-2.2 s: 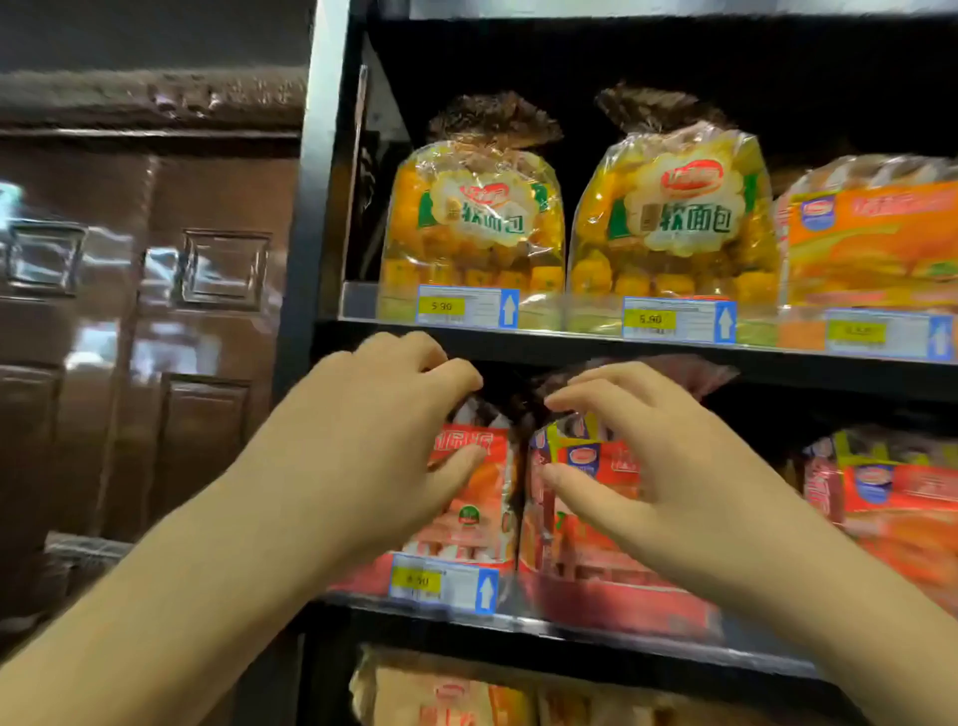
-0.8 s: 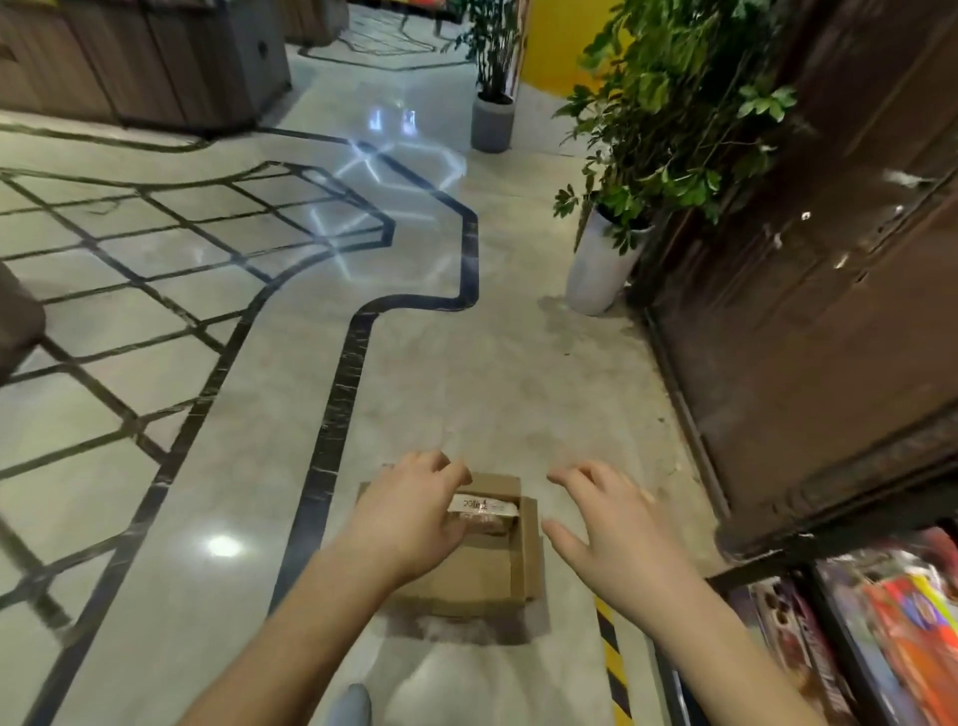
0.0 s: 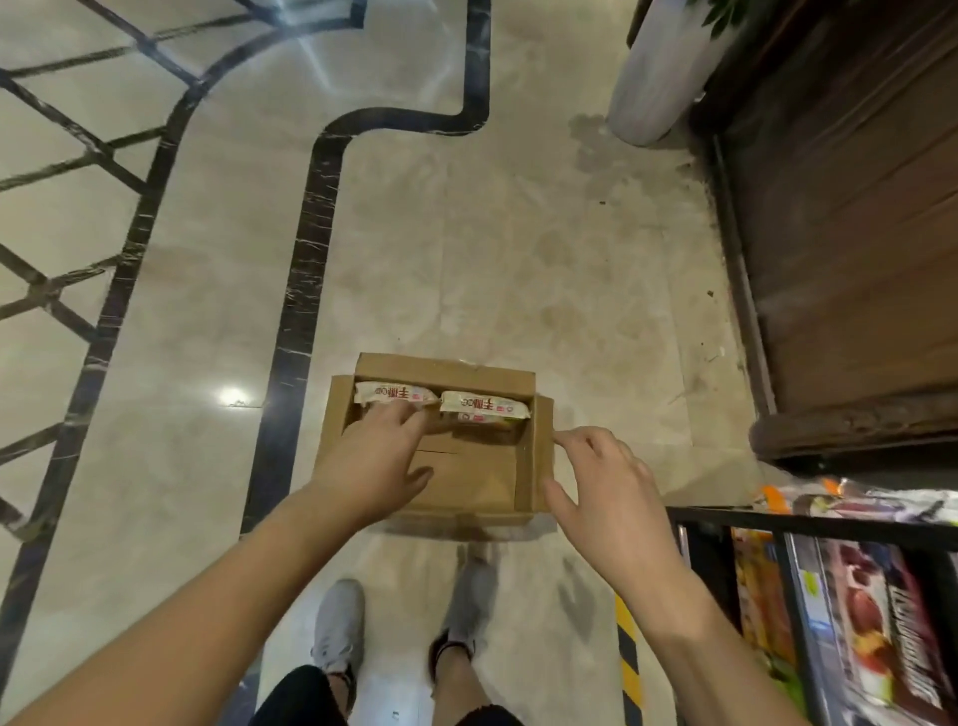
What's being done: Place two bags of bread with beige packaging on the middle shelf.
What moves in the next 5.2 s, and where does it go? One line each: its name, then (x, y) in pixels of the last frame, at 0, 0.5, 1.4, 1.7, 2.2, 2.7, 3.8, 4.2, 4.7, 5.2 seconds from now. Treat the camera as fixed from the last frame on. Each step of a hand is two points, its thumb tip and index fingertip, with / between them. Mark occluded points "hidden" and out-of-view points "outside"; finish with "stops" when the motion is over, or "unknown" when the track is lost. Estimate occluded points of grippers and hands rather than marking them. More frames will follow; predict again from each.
beige bread bag: (484, 409) (484, 409) (478, 407) (479, 411) (474, 427) (495, 401) hidden hidden hidden hidden
beige bread bag: (395, 395) (395, 395) (404, 393) (408, 399) (412, 409) (408, 385) hidden hidden hidden hidden
left hand: (437, 467)/(437, 408) (442, 431)/(440, 398) (399, 423)/(396, 386) (381, 419)/(377, 390) (388, 426)/(384, 404) (382, 400)/(382, 374) unknown
right hand: (548, 478)/(552, 434) (522, 446)/(523, 421) (499, 422)/(503, 403) (508, 424)/(509, 405) (499, 438)/(499, 425) (523, 406)/(523, 397) unknown

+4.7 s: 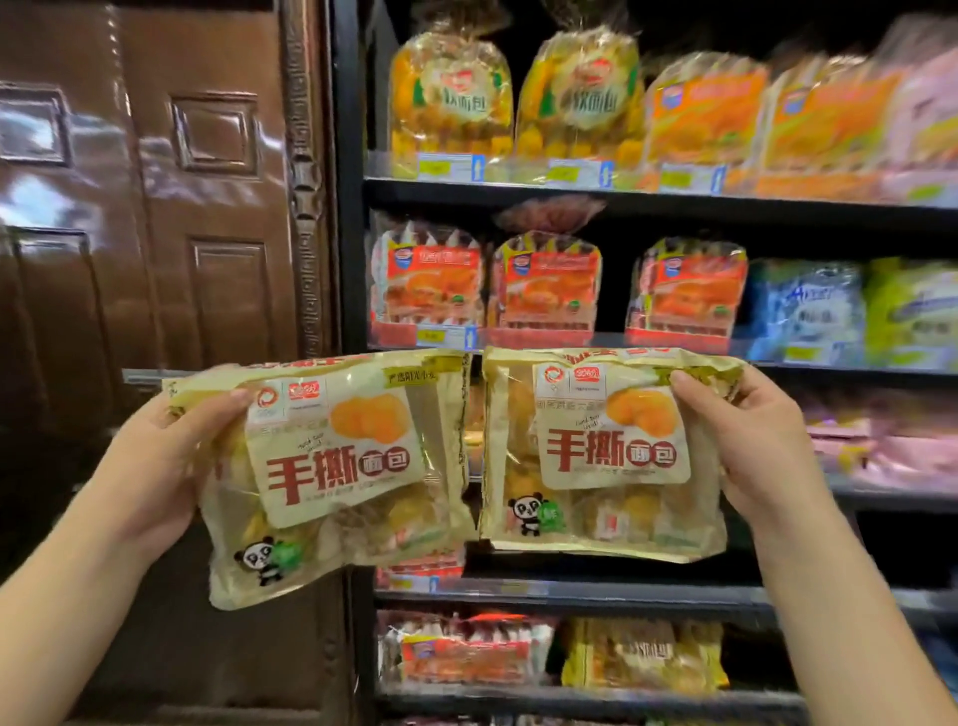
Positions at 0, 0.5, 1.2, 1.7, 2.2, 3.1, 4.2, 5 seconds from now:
beige bread bag: (608, 452) (731, 471) (681, 535) (664, 531) (658, 543) (642, 562) (638, 550) (633, 548)
beige bread bag: (332, 472) (493, 477) (523, 538) (533, 534) (528, 540) (531, 539) (538, 535) (546, 537)
left hand: (245, 393)/(257, 370) (439, 411)/(436, 392) (475, 490)/(473, 471) (487, 491)/(483, 473) (482, 501)/(474, 484) (486, 498)/(474, 479) (487, 501)/(494, 478) (497, 503)/(500, 479)
right hand: (677, 375)/(676, 366) (803, 411)/(804, 404) (735, 523)/(739, 514) (720, 517)/(723, 510) (708, 533)/(709, 525) (668, 573)/(670, 540) (659, 550)/(675, 550) (657, 559)/(674, 545)

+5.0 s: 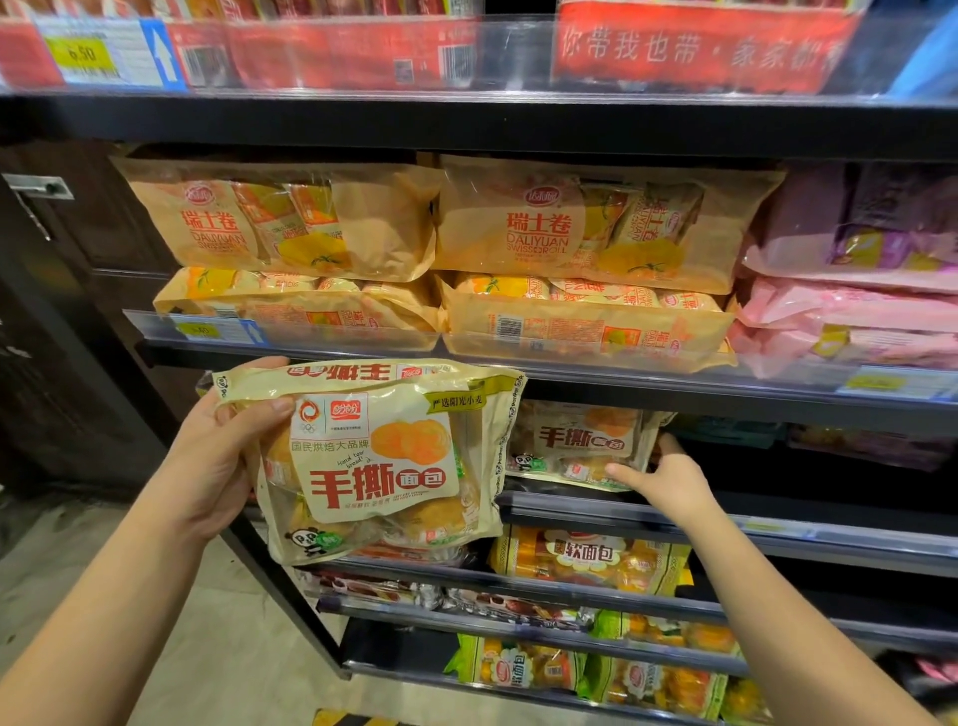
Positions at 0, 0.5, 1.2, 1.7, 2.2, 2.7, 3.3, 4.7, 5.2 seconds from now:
beige bread bag: (377, 458) (400, 494) (385, 464) (396, 431) (409, 435) (406, 432) (412, 430) stops
left hand: (287, 403)/(292, 363) (320, 453)/(340, 392) (320, 428)/(306, 398) (334, 427)/(311, 390) (350, 453)/(338, 417) (352, 451)/(333, 408) (362, 447)/(344, 407) (373, 476)/(382, 419) (360, 510)/(367, 445)
right hand: (607, 466)/(644, 443) (614, 467)/(630, 453) (440, 482)/(464, 441) (458, 449)/(466, 437) (461, 449)/(481, 435) (449, 464)/(454, 443) (450, 463)/(472, 437) (446, 478)/(466, 432) (420, 513)/(439, 461)

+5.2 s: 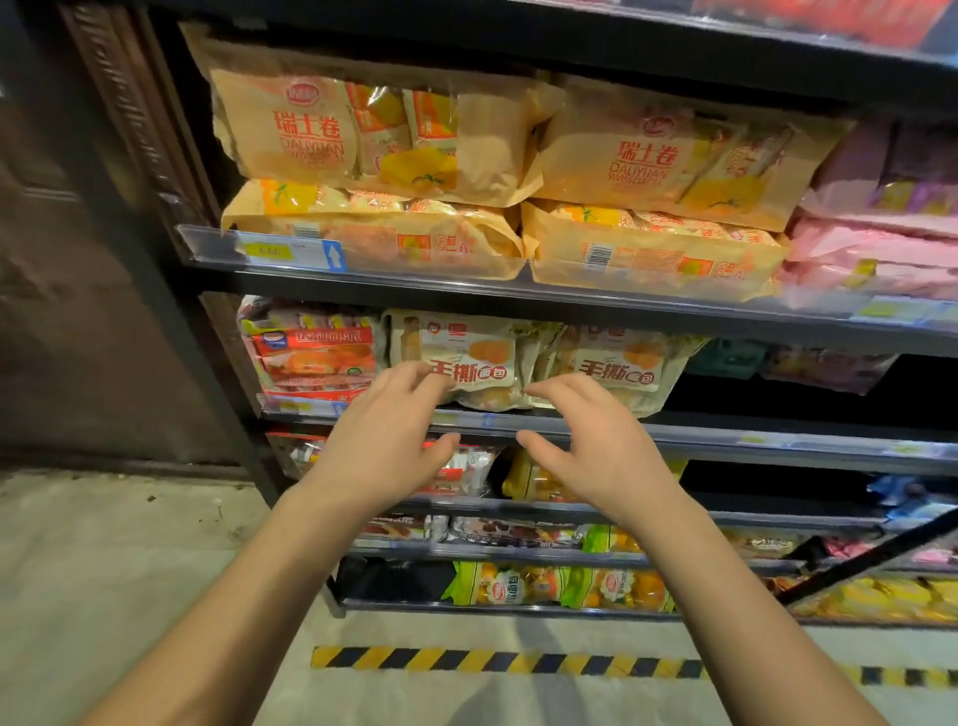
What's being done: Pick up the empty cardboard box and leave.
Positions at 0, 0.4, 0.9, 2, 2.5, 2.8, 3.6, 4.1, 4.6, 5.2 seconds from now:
left hand: (460, 428)/(454, 370) (326, 586)/(287, 521) outside outside outside outside outside unknown
right hand: (521, 427)/(527, 382) (389, 521)/(370, 462) outside outside outside outside outside outside unknown

